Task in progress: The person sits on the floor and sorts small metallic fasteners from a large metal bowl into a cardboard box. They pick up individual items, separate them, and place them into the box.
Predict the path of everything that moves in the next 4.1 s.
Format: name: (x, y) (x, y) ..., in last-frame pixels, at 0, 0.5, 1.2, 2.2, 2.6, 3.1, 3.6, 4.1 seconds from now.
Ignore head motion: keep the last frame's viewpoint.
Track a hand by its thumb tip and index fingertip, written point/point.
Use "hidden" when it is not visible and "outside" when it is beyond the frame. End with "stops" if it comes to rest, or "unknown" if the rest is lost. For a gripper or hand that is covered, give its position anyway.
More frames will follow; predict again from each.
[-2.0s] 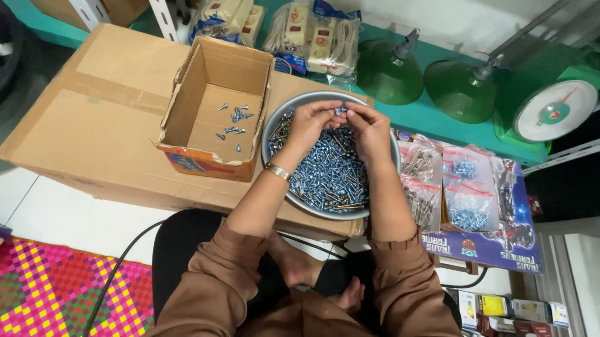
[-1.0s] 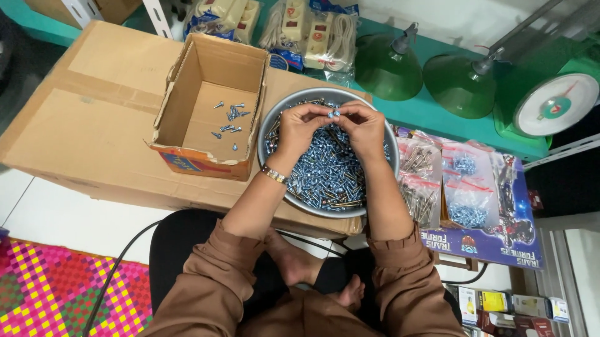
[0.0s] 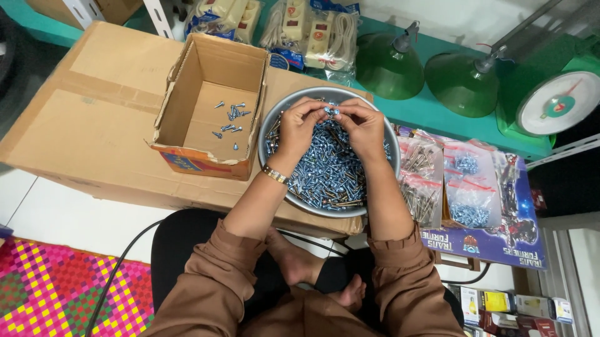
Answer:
small blue metal screw: (327, 110) (330, 112) (331, 113) (327, 110) (325, 113) (284, 123) (245, 133) (207, 143)
small blue metal screw: (335, 112) (336, 113) (335, 114) (335, 113) (331, 111) (222, 98) hidden hidden
left hand: (325, 108)/(330, 105) (328, 111)/(331, 107) (331, 112)/(331, 111) (323, 109)/(329, 106) (322, 109)/(322, 104) (183, 88)/(190, 88) (183, 88)/(186, 89) (318, 124)/(325, 122)
right hand: (333, 115)/(334, 108) (333, 116)/(334, 110) (330, 117)/(335, 112) (331, 117)/(334, 111) (321, 111)/(320, 102) (231, 103)/(224, 90) (211, 99)/(210, 99) (342, 125)/(340, 118)

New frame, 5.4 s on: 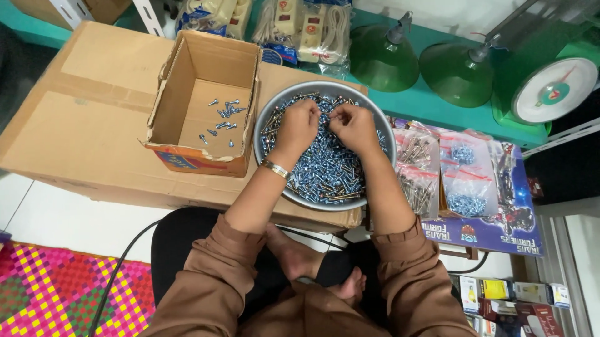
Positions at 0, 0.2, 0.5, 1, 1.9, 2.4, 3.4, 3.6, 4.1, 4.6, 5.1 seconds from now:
small blue metal screw: hidden (318, 107) (321, 101) (322, 109) (324, 109) (323, 109) (322, 104) (324, 104) (293, 83) hidden hidden
small blue metal screw: hidden (331, 109) (328, 104) (325, 108) (329, 109) (332, 107) (333, 107) (332, 106) (309, 75) (203, 107) hidden
left hand: (318, 112)/(317, 115) (315, 107)/(316, 104) (315, 99)/(316, 89) (323, 114)/(321, 103) (322, 105)/(329, 103) (324, 110)/(323, 107) (319, 106)/(320, 103) (323, 107)/(321, 103) (294, 91)/(290, 86) (180, 111)/(178, 102) (255, 106)/(255, 94)
right hand: (332, 123)/(331, 119) (335, 111)/(335, 104) (331, 109)/(331, 98) (324, 112)/(326, 104) (326, 112)/(330, 107) (334, 110)/(331, 106) (333, 109)/(332, 104) (332, 109)/(333, 103) (308, 81)/(310, 73) (215, 106)/(211, 106) (288, 105)/(285, 94)

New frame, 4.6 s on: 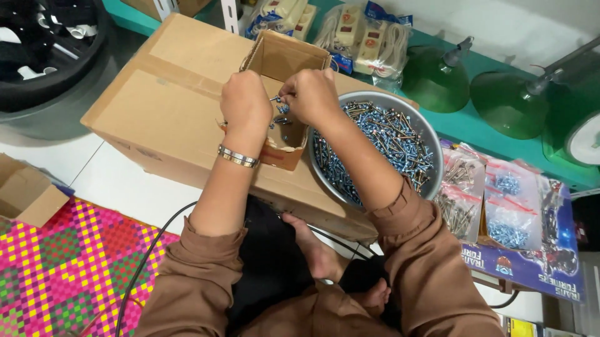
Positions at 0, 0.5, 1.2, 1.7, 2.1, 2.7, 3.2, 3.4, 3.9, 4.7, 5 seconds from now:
small blue metal screw: hidden hidden hidden hidden (372, 145) (387, 113) (390, 119) stops
small blue metal screw: hidden hidden hidden hidden (378, 148) (393, 119) (397, 120) (398, 123) (397, 125) (395, 129) (398, 125)
left hand: (256, 99)/(255, 91) (335, 101)/(337, 91) (358, 162)/(362, 160) (362, 163)/(362, 161) (369, 136)/(370, 143) (380, 113)/(379, 106) (385, 118)/(389, 114) (386, 119)/(389, 116) (386, 119)/(390, 119) (385, 122)/(387, 116) (381, 118)/(386, 115)
right hand: (287, 99)/(284, 99) (358, 106)/(357, 96) (366, 173)/(373, 167) (362, 172)/(371, 166) (381, 149)/(380, 147) (396, 121)/(399, 118) (393, 125)/(393, 123) (394, 125)/(392, 125) (395, 123)/(391, 127) (391, 131)/(395, 128) (399, 127)/(398, 125)

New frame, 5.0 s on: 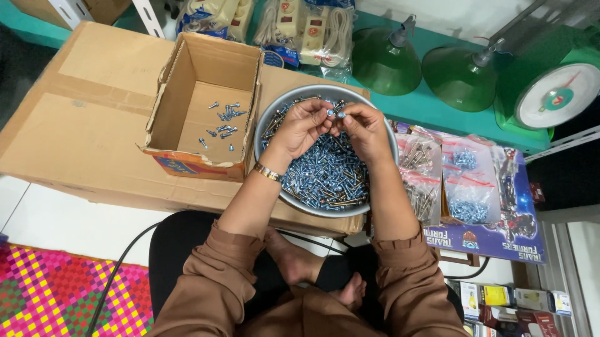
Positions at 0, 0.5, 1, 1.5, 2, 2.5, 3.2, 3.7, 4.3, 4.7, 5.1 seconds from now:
small blue metal screw: (330, 112) (326, 114) (333, 115) (331, 115) (329, 116) (333, 117) hidden hidden (189, 137) stops
small blue metal screw: (341, 115) (346, 114) (340, 114) (341, 119) (343, 120) (343, 118) (219, 102) (208, 112) (196, 122) stops
left hand: (324, 109)/(330, 105) (322, 105)/(328, 111) (328, 114)/(330, 109) (326, 114)/(330, 108) (324, 109)/(331, 111) (328, 109)/(333, 112) (187, 104)/(190, 107) (185, 94)/(189, 93) (313, 122)/(317, 119) (316, 136)/(319, 134) (328, 139)/(330, 137)
right hand: (343, 117)/(342, 115) (354, 110)/(346, 119) (347, 117)/(344, 113) (346, 122)/(349, 113) (353, 116)/(351, 114) (353, 113)/(351, 113) (217, 99)/(217, 96) (206, 94)/(202, 90) (322, 122)/(322, 116) (335, 146)/(334, 139) (334, 151)/(334, 143)

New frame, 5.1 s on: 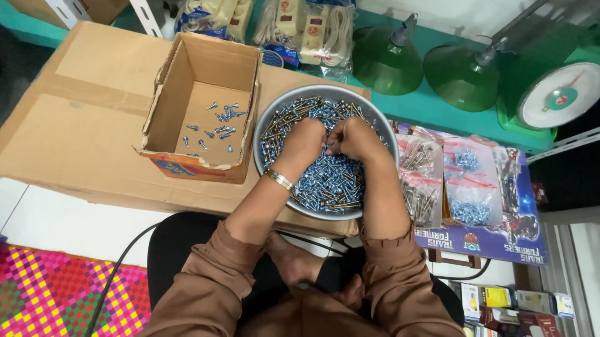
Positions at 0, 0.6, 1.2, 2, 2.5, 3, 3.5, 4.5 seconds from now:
small blue metal screw: hidden (336, 105) (333, 115) stops
left hand: (325, 143)/(326, 140) (321, 108)/(323, 101) (320, 113)/(326, 109) (318, 106)/(325, 112) (320, 108)/(325, 112) (320, 114)/(325, 110) stops
right hand: (331, 155)/(331, 147) (335, 110)/(337, 96) (332, 115)/(335, 110) (335, 108)/(331, 112) (336, 108)/(332, 112) (332, 113)/(334, 110) stops

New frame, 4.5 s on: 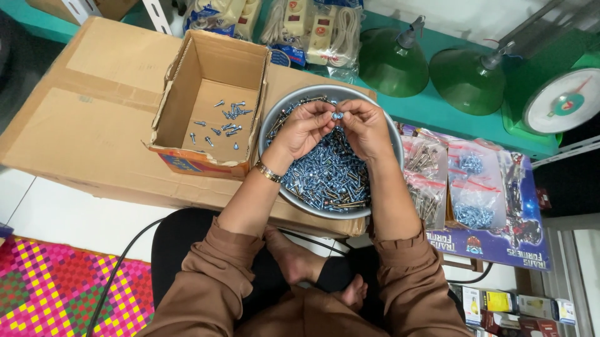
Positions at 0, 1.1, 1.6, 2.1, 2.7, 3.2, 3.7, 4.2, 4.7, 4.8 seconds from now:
small blue metal screw: (336, 115) (334, 116) (337, 105) hidden hidden (217, 104) stops
small blue metal screw: (340, 115) (339, 116) (341, 103) (238, 82) (231, 84) (225, 86) stops
small blue metal screw: hidden hidden hidden hidden hidden hidden hidden (329, 96) (324, 102) (322, 106)
small blue metal screw: hidden hidden hidden hidden hidden hidden hidden (351, 91) (340, 106) (336, 115)
left hand: (328, 113)/(332, 108) (329, 112)/(332, 108) (329, 105)/(328, 98) (205, 76)/(212, 81) (188, 69)/(188, 68) (306, 134)/(308, 130) (312, 147)/(314, 146) (324, 93)/(326, 88) (318, 102)/(319, 97) (315, 104)/(317, 100)
right hand: (342, 113)/(344, 109) (343, 111)/(342, 109) (341, 103)/(341, 96) (231, 86)/(224, 79) (216, 81)/(211, 75) (329, 141)/(325, 136) (320, 158)/(322, 152) (360, 90)/(362, 90) (342, 111)/(341, 103) (340, 119)/(336, 112)

